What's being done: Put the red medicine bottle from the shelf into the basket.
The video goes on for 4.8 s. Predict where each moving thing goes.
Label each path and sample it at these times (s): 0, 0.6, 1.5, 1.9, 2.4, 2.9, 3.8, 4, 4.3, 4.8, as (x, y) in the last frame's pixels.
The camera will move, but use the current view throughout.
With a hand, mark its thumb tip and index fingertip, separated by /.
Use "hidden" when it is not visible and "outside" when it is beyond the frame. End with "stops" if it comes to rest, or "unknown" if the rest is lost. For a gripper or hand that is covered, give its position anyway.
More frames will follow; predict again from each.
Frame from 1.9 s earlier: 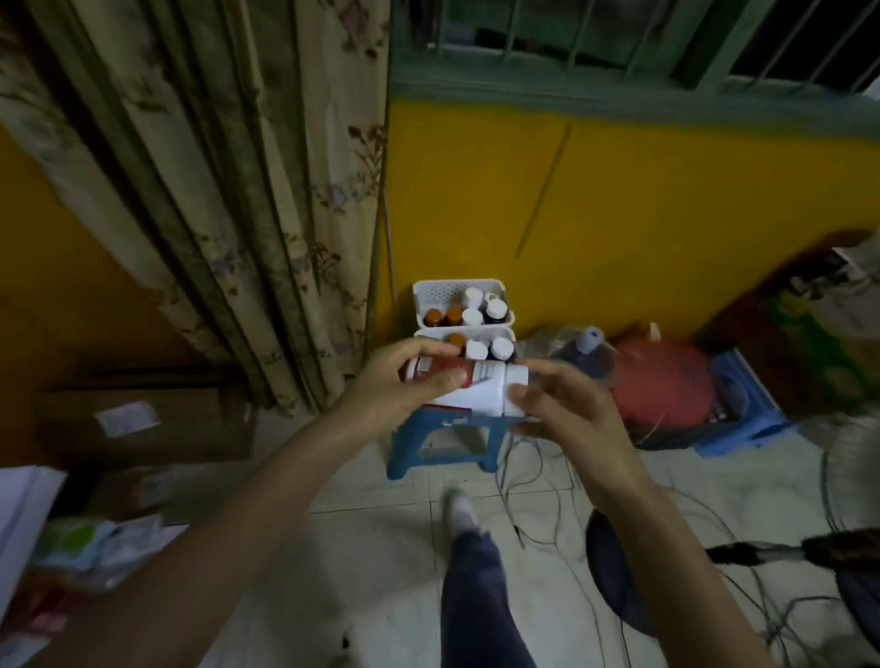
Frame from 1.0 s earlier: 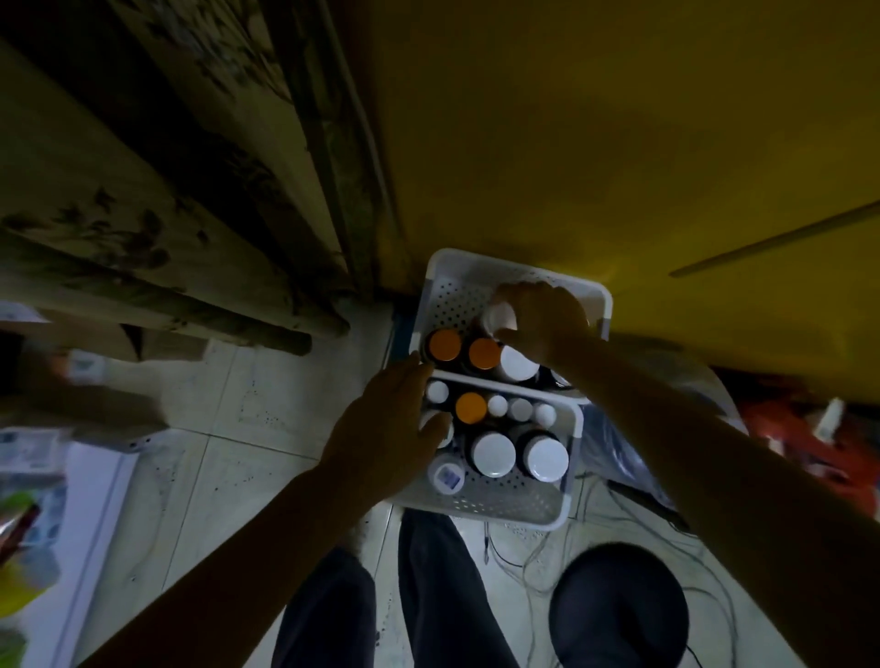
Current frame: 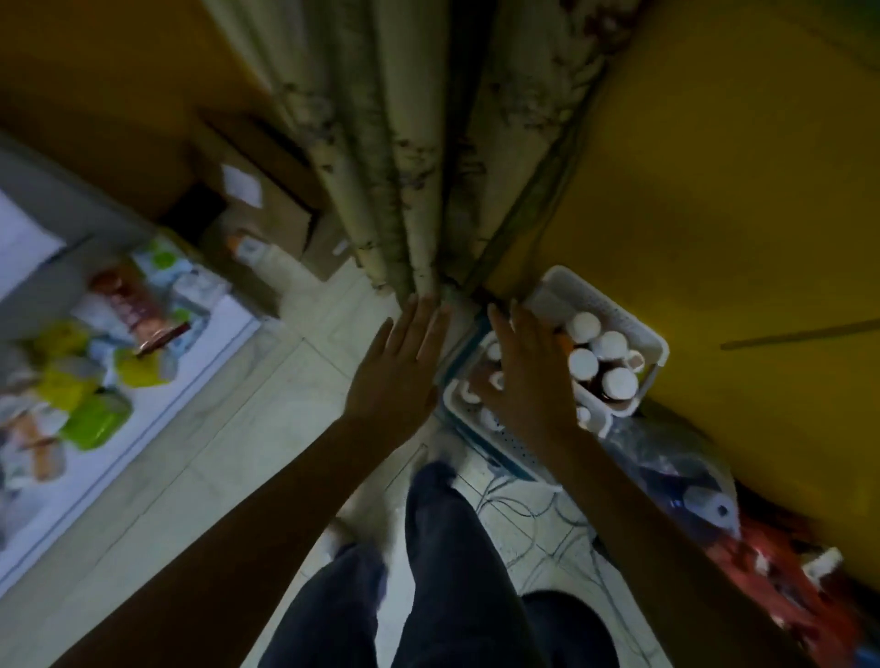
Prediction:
left hand: (441, 389)/(441, 306) outside unknown
right hand: (467, 371)/(494, 310) outside unknown

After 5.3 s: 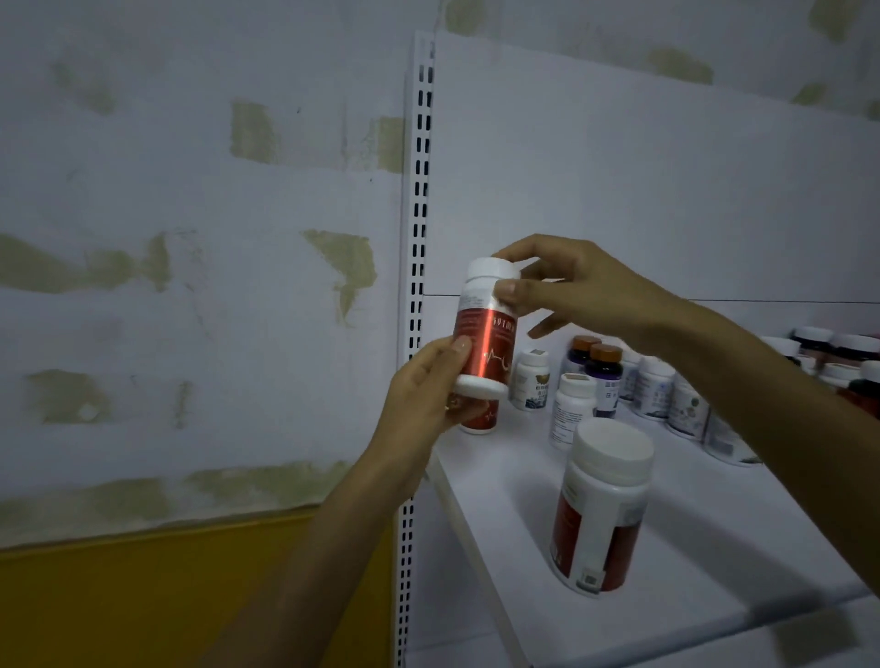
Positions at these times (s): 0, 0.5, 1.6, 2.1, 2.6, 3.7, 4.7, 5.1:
red-labelled white medicine bottle: (485, 328) (499, 410) (507, 406) stops
red-labelled white medicine bottle: (480, 413) (480, 413) (480, 413) (480, 413) (470, 382) (490, 249) (495, 273) (498, 280)
left hand: (475, 345)/(479, 337) (520, 442)/(489, 399) (504, 433)/(482, 395) (509, 444)/(481, 396) (509, 444)/(456, 386) (449, 275)/(491, 282) (485, 292)/(462, 287) (491, 323)/(450, 275)
right hand: (494, 286)/(485, 265) (496, 389)/(494, 347) (510, 382)/(517, 342) (523, 310)/(526, 305) (458, 354)/(491, 337) (526, 186)/(469, 166) (493, 206)/(463, 203) (492, 218)/(472, 216)

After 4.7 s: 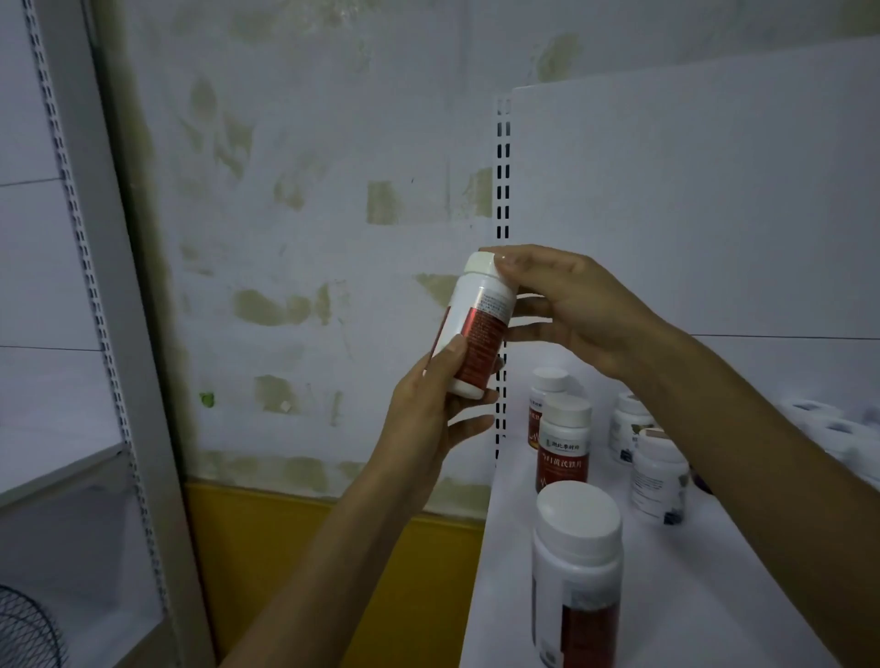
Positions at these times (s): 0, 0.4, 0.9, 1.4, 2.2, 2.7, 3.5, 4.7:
red-labelled white medicine bottle: (473, 325) (490, 328) (531, 383) (536, 427) (560, 391) stops
red-labelled white medicine bottle: (542, 406) (542, 406) (542, 406) (542, 406) (542, 406) (532, 413) (465, 330) (489, 342)
left hand: (464, 342)/(477, 332) (506, 367)/(472, 320) (523, 403)/(515, 371) (576, 467)/(539, 405) (576, 475)/(549, 413) (507, 414)/(506, 397) (437, 340)/(463, 327) (494, 381)/(442, 314)
right hand: (497, 259)/(474, 257) (506, 267)/(498, 264) (517, 333)/(527, 321) (534, 385)/(551, 378) (550, 366)/(565, 371) (525, 378)/(560, 366) (522, 308)/(515, 268) (541, 332)/(520, 271)

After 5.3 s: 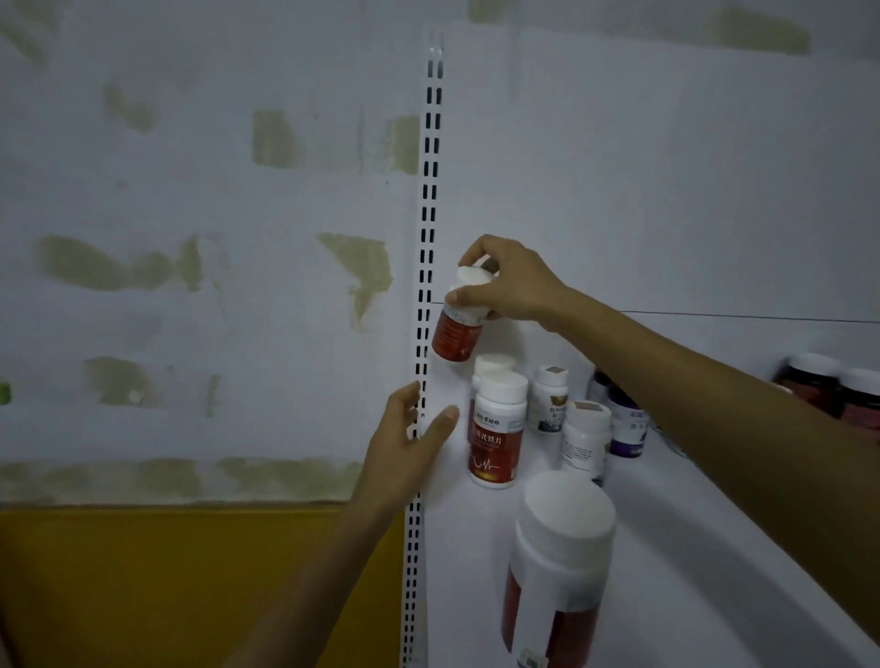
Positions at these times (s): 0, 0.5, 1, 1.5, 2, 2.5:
red-labelled white medicine bottle: (463, 315) (481, 347) (469, 388) (488, 355) stops
red-labelled white medicine bottle: (557, 578) (557, 578) (557, 578) (557, 578) (564, 556) (514, 460)
left hand: (456, 406)/(423, 376) (462, 391)/(457, 364) (517, 438)/(491, 387) (453, 402)/(433, 371) (590, 627)/(550, 501) (546, 528)/(468, 398)
right hand: (449, 295)/(463, 268) (467, 313)/(490, 299) (463, 349)/(483, 347) (504, 312)/(518, 317) (560, 552)/(530, 465) (496, 432)/(519, 389)

